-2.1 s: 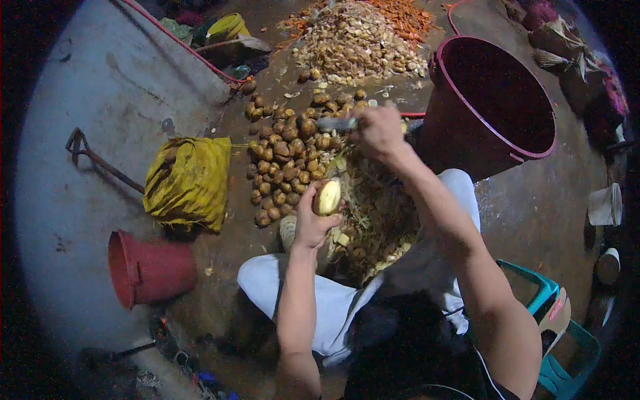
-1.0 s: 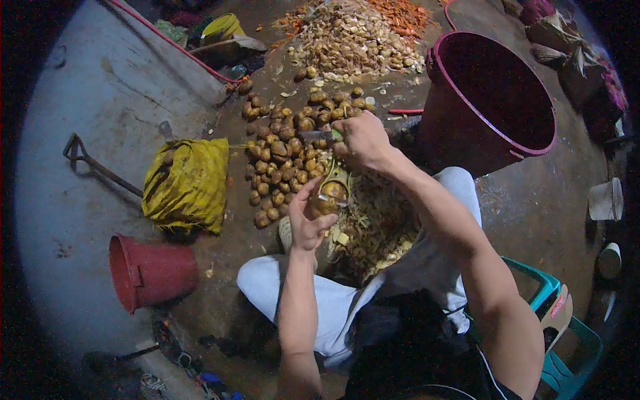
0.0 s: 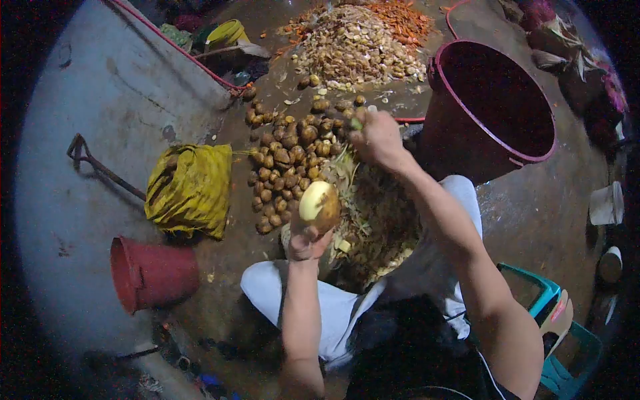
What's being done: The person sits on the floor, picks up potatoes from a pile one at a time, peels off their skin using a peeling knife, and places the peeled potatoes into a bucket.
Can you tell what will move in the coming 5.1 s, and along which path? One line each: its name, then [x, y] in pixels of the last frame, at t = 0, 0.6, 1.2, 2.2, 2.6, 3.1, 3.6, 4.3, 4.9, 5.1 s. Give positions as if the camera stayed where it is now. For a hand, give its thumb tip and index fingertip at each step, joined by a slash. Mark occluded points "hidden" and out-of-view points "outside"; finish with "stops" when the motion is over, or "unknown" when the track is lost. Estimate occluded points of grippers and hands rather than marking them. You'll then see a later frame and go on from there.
large potato: [319, 205] [320, 205] [320, 203] [317, 202] [317, 203] [324, 214] [330, 209] [333, 213] stops
green-handled knife: [352, 123] [347, 125] [335, 149] [335, 144] [328, 146] [352, 125] [334, 148] [347, 124] [329, 161] [357, 122]
green Y-shaped peeler: [346, 164] [338, 169] [330, 194] [330, 192] [322, 196] [345, 170] [332, 197] [341, 170] [343, 207] [353, 167]
left hand: [318, 231]/[314, 188] [317, 230]/[314, 188] [312, 225]/[310, 186] [304, 221]/[308, 188] [303, 222]/[309, 189] [329, 238]/[322, 189] [333, 231]/[322, 186] [336, 242]/[326, 190] [347, 239]/[333, 191] [342, 243]/[335, 193]
right hand: [348, 135]/[350, 122] [351, 138]/[351, 126] [339, 153]/[342, 138] [337, 151]/[344, 136] [327, 159]/[335, 142] [344, 145]/[352, 133] [340, 150]/[345, 137] [350, 140]/[361, 127] [344, 157]/[347, 145] [356, 145]/[360, 133]

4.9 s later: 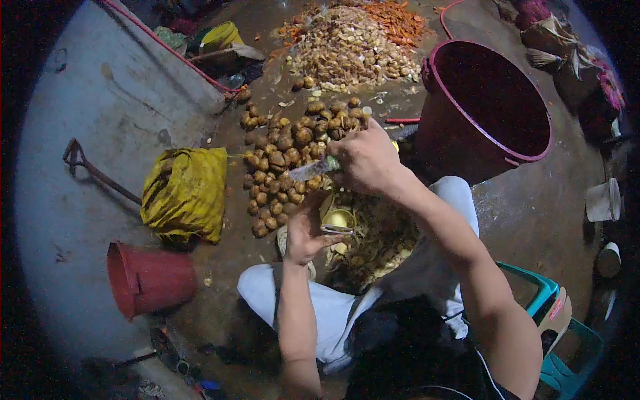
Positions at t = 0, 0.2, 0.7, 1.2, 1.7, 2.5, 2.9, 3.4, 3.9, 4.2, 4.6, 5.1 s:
large potato: [335, 216] [333, 218] [322, 209] [314, 211] [315, 207] [311, 211] [314, 207] [317, 206] [322, 208] [324, 207] [319, 208] [313, 211]
green-handled knife: [323, 165] [351, 125] [324, 151] [351, 123] [330, 149] [350, 123] [352, 125] [335, 138] [327, 151] [338, 143] [330, 153] [352, 126]
green Y-shaped peeler: [338, 211] [348, 170] [324, 201] [339, 167] [327, 198] [338, 166] [340, 165] [325, 187] [323, 199] [329, 195] [325, 202] [340, 170]
left hand: [343, 242]/[328, 195] [338, 247]/[330, 197] [329, 235]/[317, 189] [316, 231]/[308, 193] [315, 229]/[306, 193] [306, 232]/[300, 192] [310, 227]/[301, 192] [306, 225]/[307, 195] [323, 227]/[313, 193] [314, 232]/[313, 192] [308, 231]/[309, 193] [295, 233]/[308, 189]
right hand: [338, 161]/[341, 148] [350, 148]/[354, 136] [337, 155]/[339, 143] [340, 144]/[352, 130] [338, 152]/[342, 139] [342, 142]/[348, 130] [344, 141]/[349, 131] [336, 153]/[344, 138] [333, 159]/[340, 144] [342, 151]/[346, 142] [333, 160]/[339, 145] [341, 146]/[349, 132]

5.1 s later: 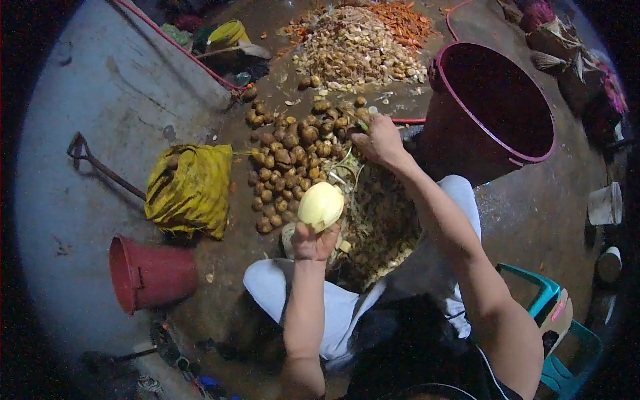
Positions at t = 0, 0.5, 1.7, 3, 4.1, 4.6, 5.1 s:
large potato: [321, 206] [322, 200] [323, 194] [291, 195] [323, 206] [318, 199] [316, 198]
green-handled knife: [360, 123] [340, 146] [355, 128] [327, 177] [348, 142] [365, 128] [374, 120]
green Y-shaped peeler: [348, 167] [331, 197] [339, 169] [340, 214] [340, 193] [341, 170] [351, 156]
left hand: [303, 227]/[316, 184] [308, 220]/[313, 188] [307, 208]/[317, 183] [300, 210]/[278, 182] [324, 223]/[317, 186] [305, 218]/[311, 188] [307, 217]/[307, 187]
right hand: [349, 143]/[357, 130] [343, 154]/[350, 139] [350, 144]/[353, 124] [336, 185]/[340, 171] [343, 152]/[349, 135] [352, 138]/[352, 130] [360, 117]/[361, 127]

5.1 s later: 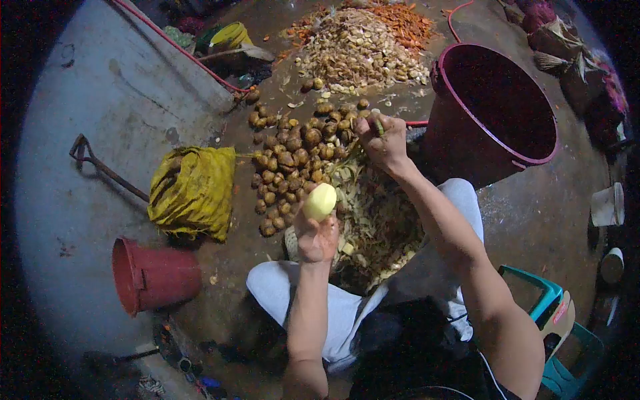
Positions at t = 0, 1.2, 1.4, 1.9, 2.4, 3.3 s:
large potato: [319, 202] [305, 201] [304, 201] [319, 197] [456, 117] hidden
green-handled knife: [377, 124] [371, 127] [373, 128] [388, 127] [502, 118] hidden
green Y-shaped peeler: [354, 160] [358, 170] [360, 172] [373, 171] [526, 164] [486, 139]
left hand: [310, 221]/[310, 191] [280, 214]/[308, 187] [282, 216]/[305, 187] [314, 198]/[310, 186] [463, 129]/[457, 105] [404, 167]/[402, 150]
right hand: [362, 121]/[364, 130] [359, 141]/[372, 129] [360, 142]/[374, 131] [376, 139]/[384, 127] [504, 132]/[490, 133] [457, 105]/[456, 116]

